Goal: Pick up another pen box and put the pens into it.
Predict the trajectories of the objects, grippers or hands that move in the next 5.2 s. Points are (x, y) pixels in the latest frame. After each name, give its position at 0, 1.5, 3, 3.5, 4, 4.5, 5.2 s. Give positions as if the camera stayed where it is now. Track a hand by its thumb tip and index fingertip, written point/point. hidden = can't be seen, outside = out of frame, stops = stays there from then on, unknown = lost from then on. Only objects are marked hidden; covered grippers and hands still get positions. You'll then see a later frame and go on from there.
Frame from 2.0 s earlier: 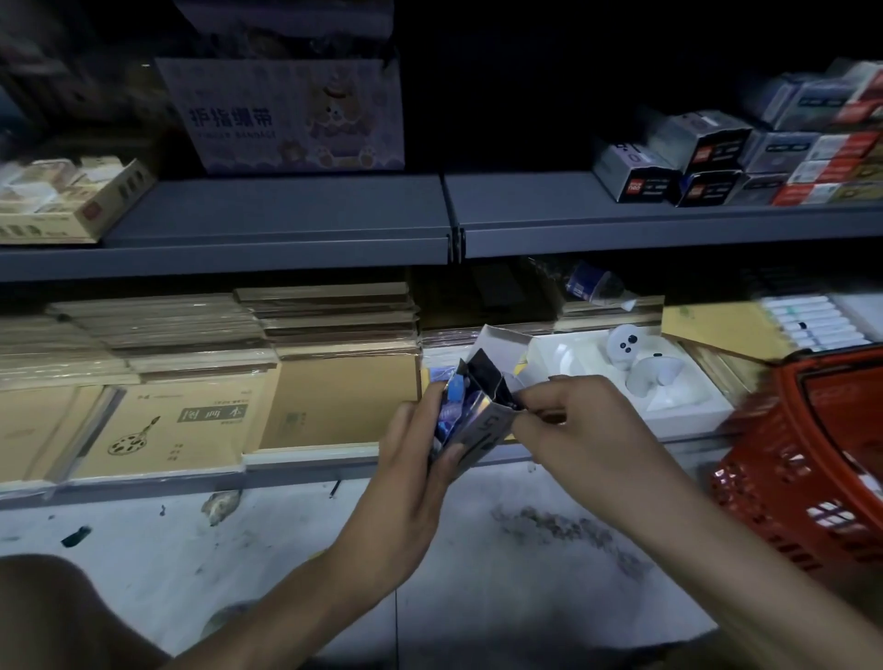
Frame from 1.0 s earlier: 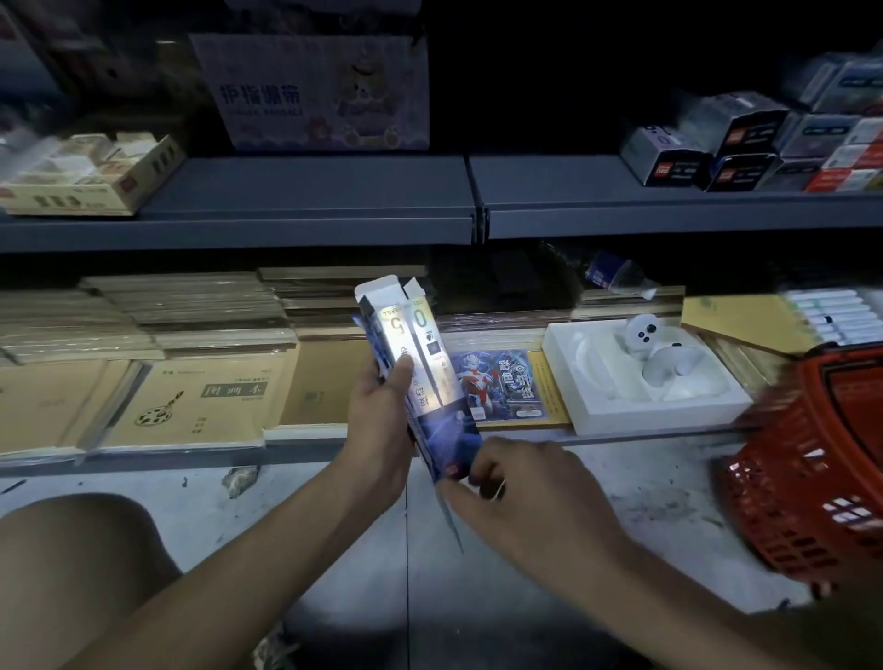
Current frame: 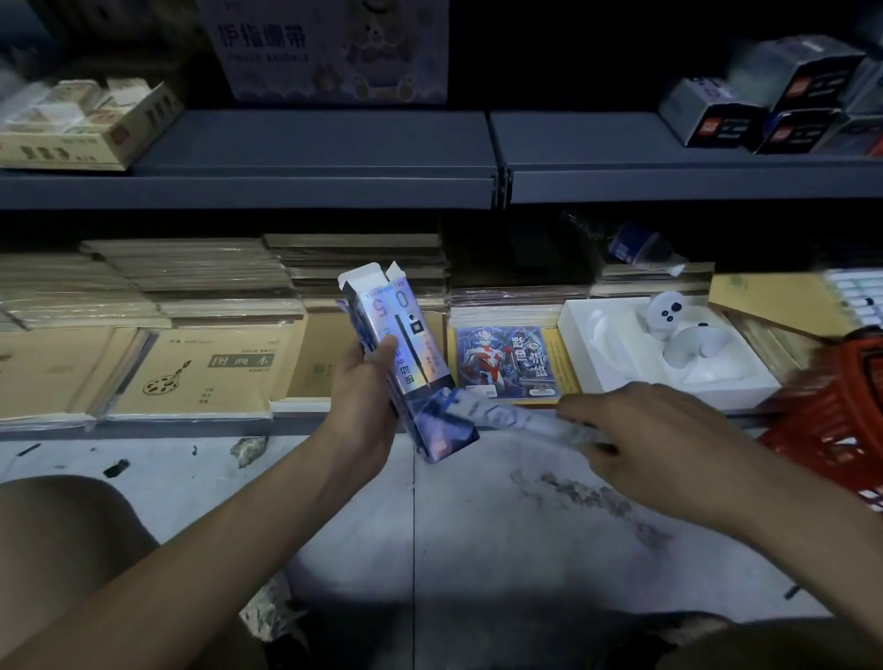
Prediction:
holographic pen refill box: (410, 366) (466, 418) (488, 406) (498, 408) (487, 412) (485, 406) (495, 408)
blue and white pen refill packet: (524, 419) (643, 296) (697, 308) (621, 343) (684, 315) (686, 334) (567, 370)
left hand: (391, 338)/(398, 329) (506, 444)/(473, 405) (501, 453)/(473, 398) (513, 457)/(484, 399) (507, 458)/(477, 399) (507, 450)/(473, 398) (513, 450)/(485, 396)
right hand: (588, 445)/(579, 441) (626, 283)/(582, 294) (618, 330)/(629, 353) (572, 375)/(574, 347) (652, 312)/(681, 348) (641, 310)/(692, 418) (552, 378)/(573, 399)

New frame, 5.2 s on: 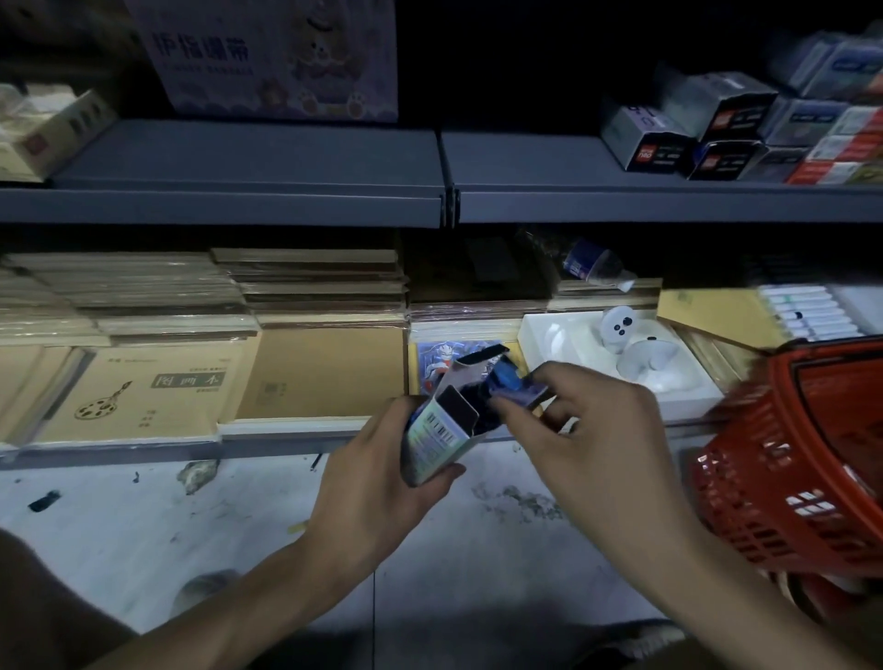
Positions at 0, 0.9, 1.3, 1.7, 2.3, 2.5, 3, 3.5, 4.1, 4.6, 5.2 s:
holographic pen refill box: (446, 428) (447, 415) (445, 417) (450, 410) (456, 429) (459, 432) (466, 425) (468, 430) (381, 402) (380, 364) (301, 362)
blue and white pen refill packet: (510, 391) (508, 380) (515, 379) (512, 384) (513, 406) (499, 411) (505, 402) hidden hidden hidden hidden
left hand: (464, 471)/(434, 417) (453, 449)/(428, 403) (454, 451)/(425, 405) (457, 441)/(433, 398) (461, 459)/(441, 409) (466, 461)/(450, 413) (477, 459)/(458, 412) (483, 466)/(466, 415) (420, 393)/(411, 399) (421, 347)/(414, 358) (330, 340)/(315, 335)
right hand: (497, 399)/(517, 421) (497, 396)/(507, 416) (503, 395)/(492, 411) (502, 404)/(506, 413) (504, 424)/(481, 445) (492, 427)/(498, 475) (507, 418)/(504, 448) (494, 425)/(505, 475) (439, 479)/(470, 488) (475, 519)/(443, 480) (516, 428)/(512, 430)

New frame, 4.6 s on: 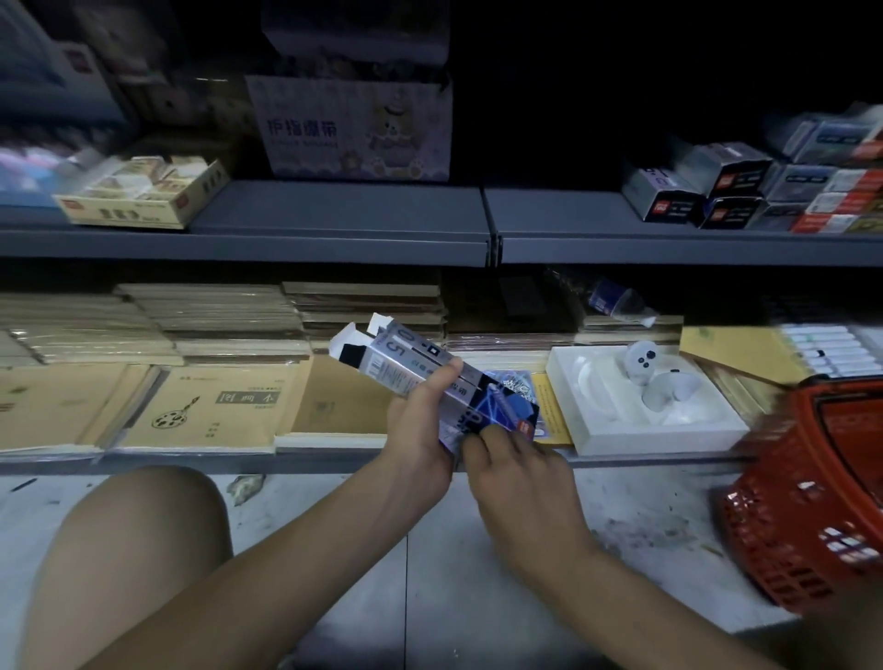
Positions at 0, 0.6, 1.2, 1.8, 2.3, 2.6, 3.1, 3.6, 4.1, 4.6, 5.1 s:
holographic pen refill box: (430, 380) (365, 375) (462, 402) (494, 438) (494, 435) (493, 446) (508, 444) (497, 433) (509, 441) (506, 438) (502, 434)
blue and white pen refill packet: hidden (528, 375) (510, 399) (542, 447) (627, 399) (682, 366) (666, 375) (642, 387) (617, 388) (614, 380) (579, 382)
blue and white pen refill packet: hidden (510, 388) (492, 408) (523, 455) (506, 483) hidden hidden hidden hidden hidden hidden
left hand: (468, 364)/(458, 376) (391, 357)/(375, 354) (513, 390)/(495, 381) (540, 456)/(521, 421) (516, 487)/(505, 443) (510, 496)/(493, 445) (514, 489)/(501, 436) (506, 472)/(488, 423) (506, 474)/(491, 410) (512, 477)/(492, 425) (511, 475)/(489, 427)
right hand: (513, 520)/(486, 481) (554, 428)/(550, 431) (516, 452)/(512, 445) (537, 463)/(546, 457) (594, 425)/(603, 406) (594, 419)/(618, 404) (611, 394)/(612, 408) (597, 386)/(618, 459) (586, 386)/(605, 451) (584, 380)/(611, 421) (565, 389)/(574, 405)

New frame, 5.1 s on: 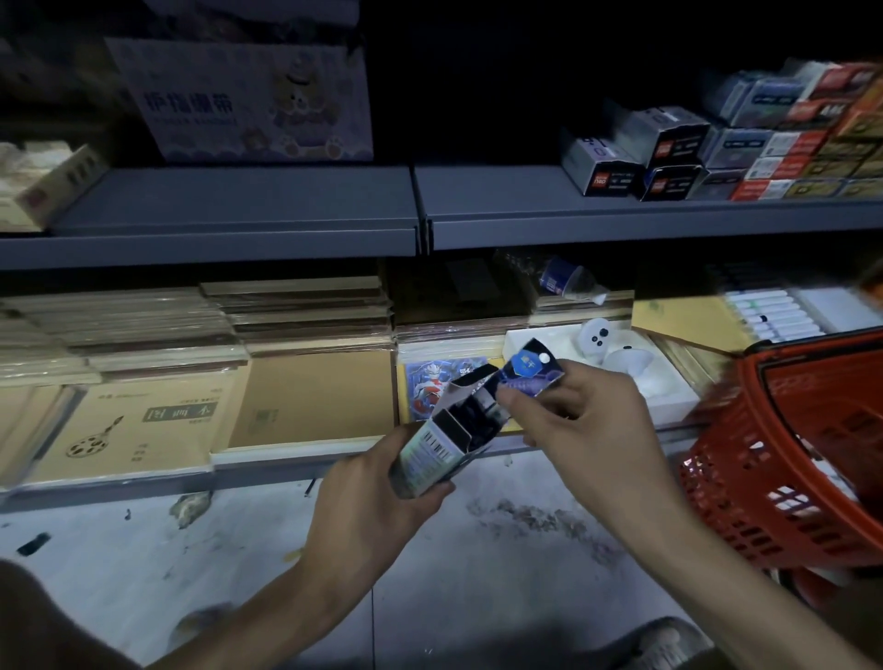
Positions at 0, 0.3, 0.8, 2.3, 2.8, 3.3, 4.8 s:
holographic pen refill box: (444, 439) (442, 455) (446, 452) (454, 473) (428, 481) (408, 500) (410, 455)
blue and white pen refill packet: (517, 380) (514, 403) (513, 395) hidden hidden hidden hidden
blue and white pen refill packet: hidden hidden hidden hidden (439, 532) (451, 489) (546, 391)
left hand: (455, 484)/(429, 432) (444, 502)/(427, 437) (450, 497)/(432, 441) (458, 521)/(443, 451) (455, 519)/(422, 497) (456, 474)/(441, 451) (433, 489)/(411, 446)
right hand: (502, 389)/(513, 406) (485, 416)/(497, 426) (491, 397)/(508, 415) (491, 450)/(480, 457) (516, 413)/(501, 410) (425, 506)/(456, 485) (497, 400)/(508, 457)

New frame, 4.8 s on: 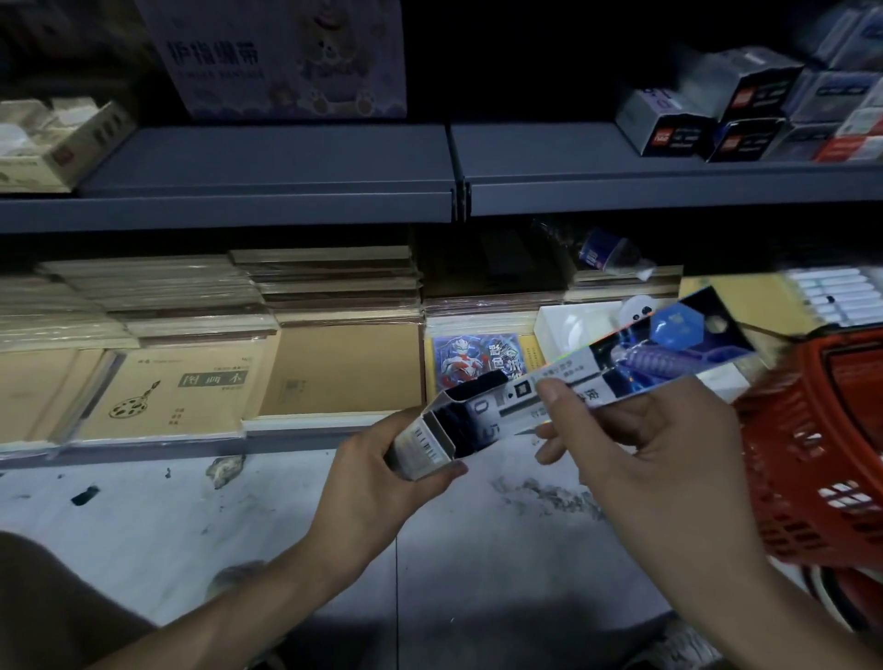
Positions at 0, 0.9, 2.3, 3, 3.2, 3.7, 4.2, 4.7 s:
holographic pen refill box: (441, 432) (443, 442) (456, 421) (463, 428) (462, 426) (467, 438) (486, 427) (502, 426)
blue and white pen refill packet: (600, 373) (513, 394) (495, 399) (510, 402) (508, 404) hidden hidden hidden
left hand: (465, 469)/(442, 424) (450, 475)/(437, 434) (474, 449)/(459, 392) (477, 458)/(470, 408) (476, 454)/(472, 402) (478, 465)/(475, 414) (504, 461)/(493, 423) (520, 466)/(515, 446)
right hand: (544, 381)/(552, 443) (482, 411)/(504, 440) (510, 419)/(483, 428) (512, 419)/(542, 463) (506, 424)/(506, 458) (496, 405)/(495, 420) (511, 397)/(498, 437) (532, 418)/(527, 461)

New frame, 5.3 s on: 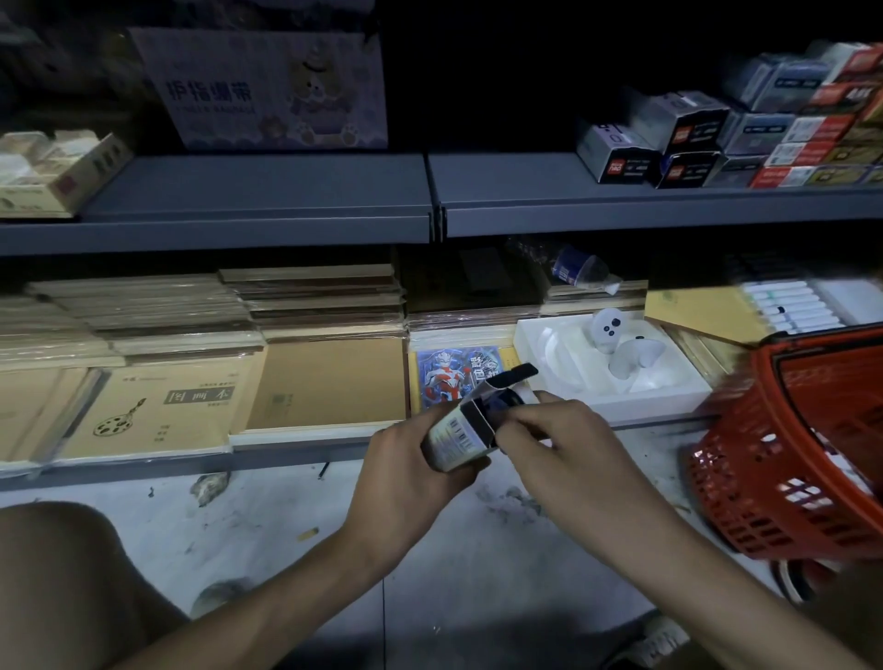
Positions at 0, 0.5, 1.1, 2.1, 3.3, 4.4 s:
holographic pen refill box: (465, 428) (459, 424) (461, 477) (452, 480) (428, 514) (448, 448)
left hand: (483, 464)/(474, 432) (467, 463)/(464, 454) (501, 448)/(462, 382) (478, 417)/(480, 367) (476, 426)/(443, 390) (491, 468)/(485, 412)
right hand: (496, 423)/(525, 469) (479, 425)/(477, 467) (513, 368)/(509, 363) (495, 382)/(474, 357) (492, 394)/(472, 384) (474, 417)/(456, 373)

